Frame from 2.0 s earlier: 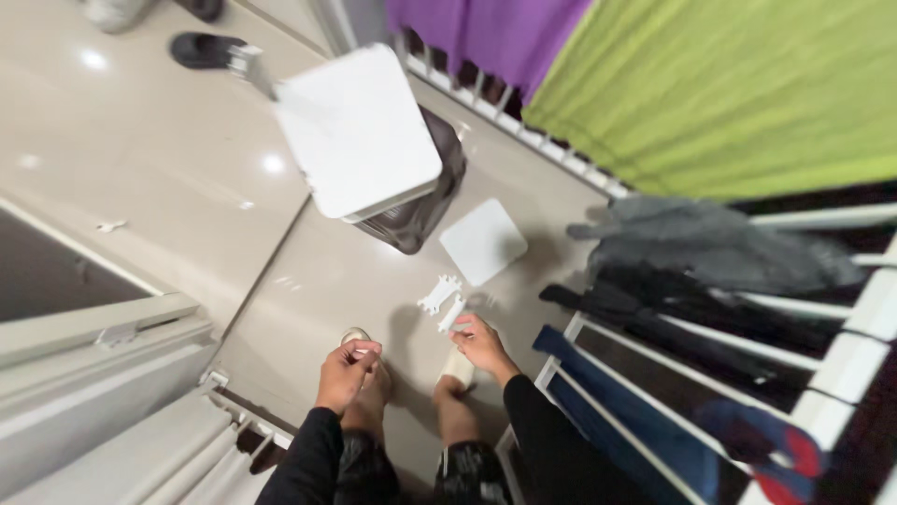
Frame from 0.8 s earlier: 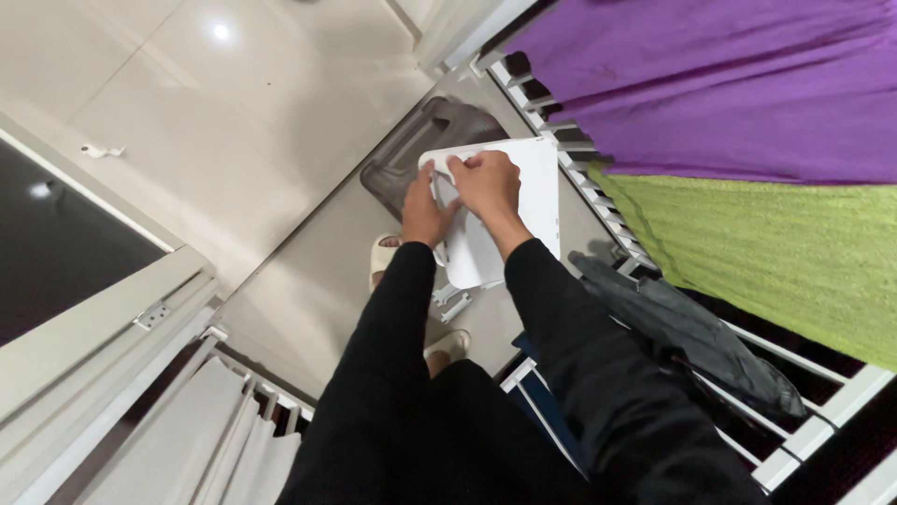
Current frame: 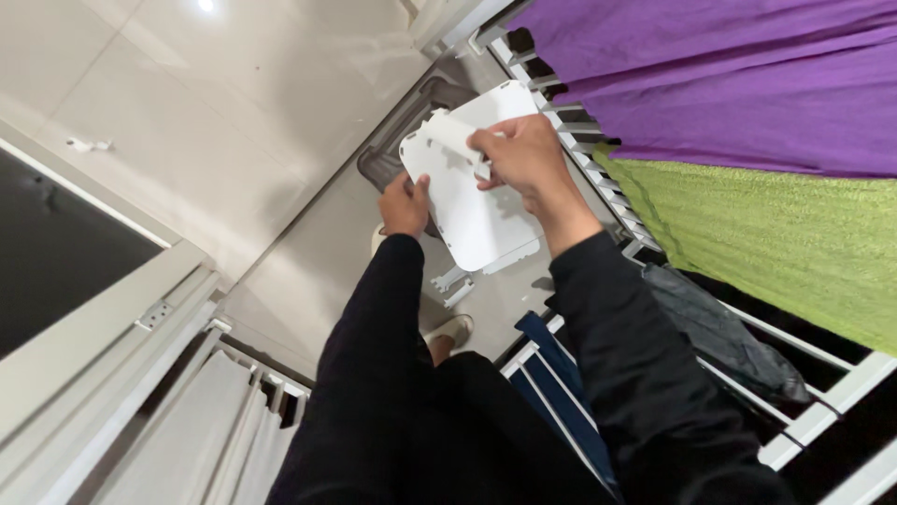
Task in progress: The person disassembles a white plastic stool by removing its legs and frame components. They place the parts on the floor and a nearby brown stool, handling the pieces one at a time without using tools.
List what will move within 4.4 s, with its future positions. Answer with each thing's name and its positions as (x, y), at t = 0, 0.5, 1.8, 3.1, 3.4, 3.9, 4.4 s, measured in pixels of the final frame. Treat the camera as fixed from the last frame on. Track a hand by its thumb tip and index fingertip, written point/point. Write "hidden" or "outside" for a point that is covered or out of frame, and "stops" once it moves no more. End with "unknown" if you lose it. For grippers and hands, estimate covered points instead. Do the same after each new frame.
white plastic leg with notched ends: (457, 140) (506, 200) (474, 394) (460, 299) stops
white square panel with ribbed underside: (474, 182) (497, 181) (503, 204) stops
left hand: (427, 177)/(419, 173) (441, 205)/(431, 211) (472, 397)/(471, 389) (423, 339)/(418, 336) (428, 346)/(426, 358) (476, 403)/(487, 397) (453, 449)/(458, 437)
right hand: (472, 142)/(472, 150) (524, 223)/(522, 217) (483, 396)/(478, 390) (457, 314)/(465, 310) (474, 331)/(474, 330) (485, 432)/(486, 404) (536, 464)/(536, 456)

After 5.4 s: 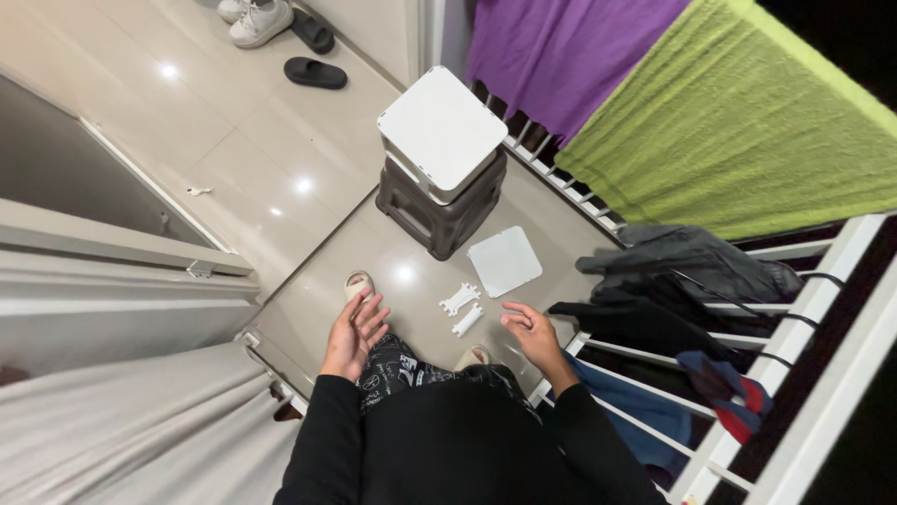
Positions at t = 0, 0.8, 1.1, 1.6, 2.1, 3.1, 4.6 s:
white square panel with attached legs: (435, 182) (435, 182) (435, 182) (427, 136) (439, 154) (432, 163) (434, 166)
left hand: (354, 299)/(368, 289) (334, 225)/(332, 227) (350, 216)/(350, 218) (391, 159)/(374, 133) (392, 150)/(389, 136) (398, 127)/(396, 137) (404, 149)/(396, 158)
right hand: (506, 323)/(505, 308) (416, 244)/(418, 235) (405, 207)/(412, 200) (383, 142)/(386, 103) (398, 154)/(402, 128) (389, 116)/(408, 107) (404, 130)/(412, 132)

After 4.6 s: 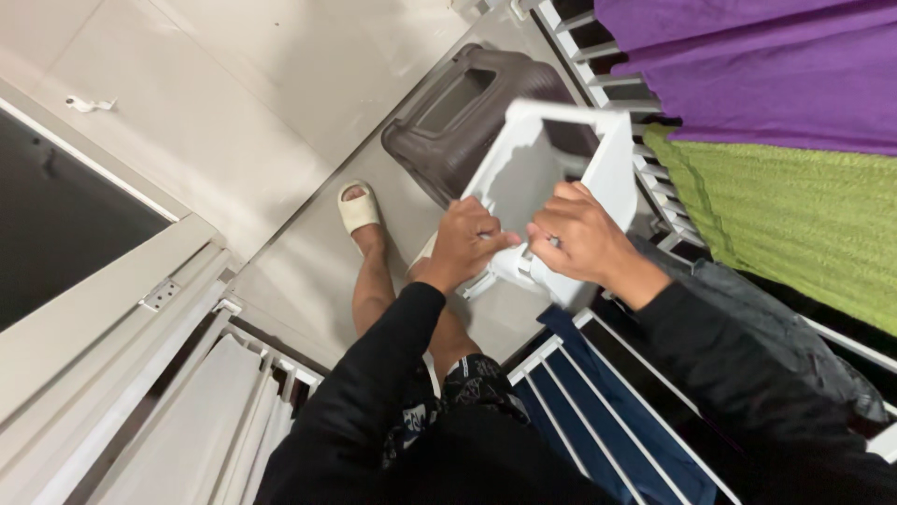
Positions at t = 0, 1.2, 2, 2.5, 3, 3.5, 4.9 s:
white square panel with ribbed underside: (600, 210) (591, 228) (595, 275) (602, 268) (606, 272) (608, 284) (619, 212)
white plastic leg with notched ends: (563, 112) (568, 137) (571, 179) (574, 175) (569, 183) (574, 195) (547, 178)
white square panel with attached legs: (516, 189) (504, 208) (507, 272) (515, 273) (519, 279) (520, 293) (512, 204)
left hand: (516, 244)/(495, 243) (546, 257)/(539, 213) (562, 243)/(502, 244) (566, 232)/(504, 246) (561, 224)/(521, 244) (569, 226)/(524, 269) (553, 227)/(529, 216)
right hand: (532, 234)/(543, 236) (536, 233)/(563, 206) (559, 246)/(582, 236) (556, 239)/(583, 229) (554, 224)/(589, 231) (562, 230)/(584, 237) (519, 316)/(555, 302)

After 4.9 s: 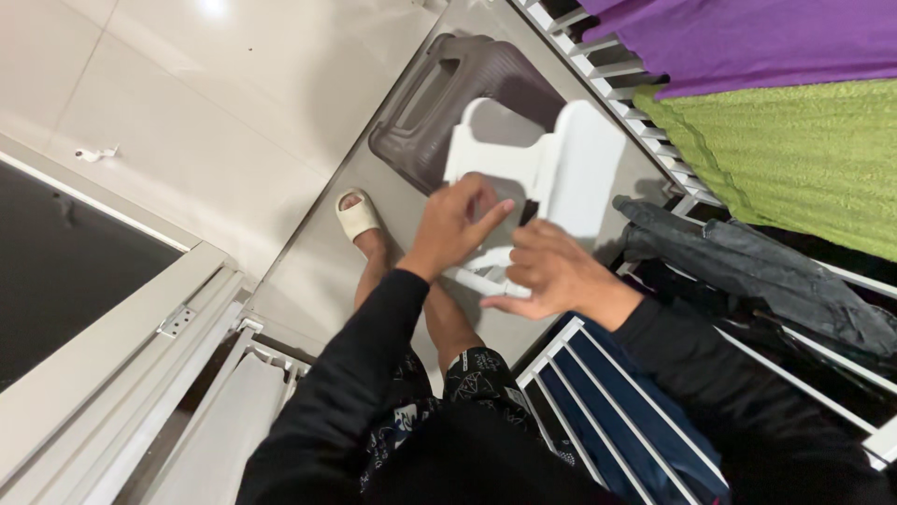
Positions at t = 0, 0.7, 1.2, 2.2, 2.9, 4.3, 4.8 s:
white square panel with ribbed underside: (579, 182) (536, 231) (580, 258) (599, 175) (635, 259) (395, 504) (443, 503)
white plastic leg with notched ends: (498, 159) (494, 165) (508, 196) (553, 86) (634, 135) (520, 504) outside
white square panel with attached legs: (469, 189) (434, 212) (418, 237) (492, 175) (501, 171) stops
left hand: (509, 207)/(487, 200) (509, 260)/(499, 219) (464, 260)/(456, 223) (470, 196)/(450, 172) (447, 243)/(444, 248) outside outside
right hand: (489, 303)/(527, 283) (516, 199)/(534, 187) (596, 155)/(619, 179) (565, 219)/(587, 250) (742, 251)/(715, 283) (575, 466)/(500, 451) outside/(492, 482)

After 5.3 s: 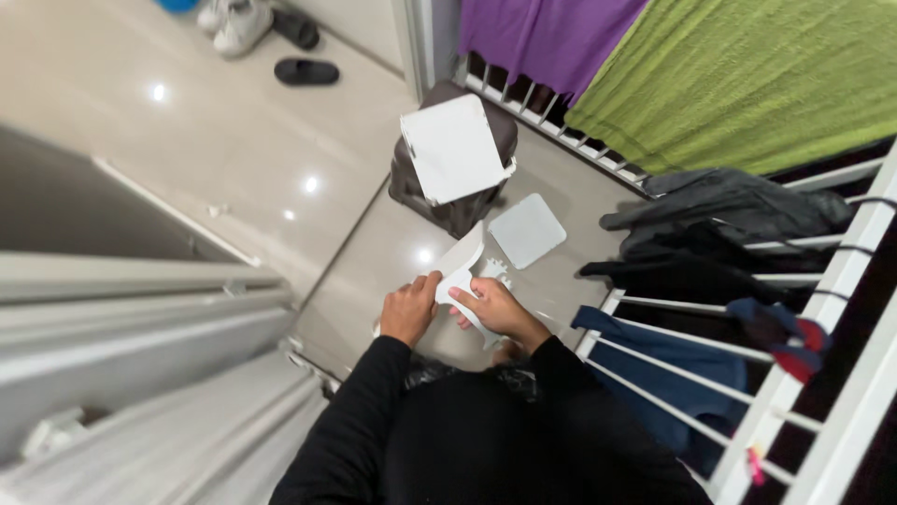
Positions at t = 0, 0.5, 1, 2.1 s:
white square panel with ribbed underside: (457, 261) (495, 269) (417, 269) (434, 286)
white plastic leg with notched ends: (474, 309) (521, 310) (529, 280) (519, 298)
left hand: (437, 302)/(437, 280) (470, 295)/(471, 281) (400, 285)/(399, 276) (426, 297)/(424, 298)
right hand: (451, 290)/(448, 298) (492, 287)/(493, 299) (520, 276)/(519, 287) (528, 299)/(531, 293)

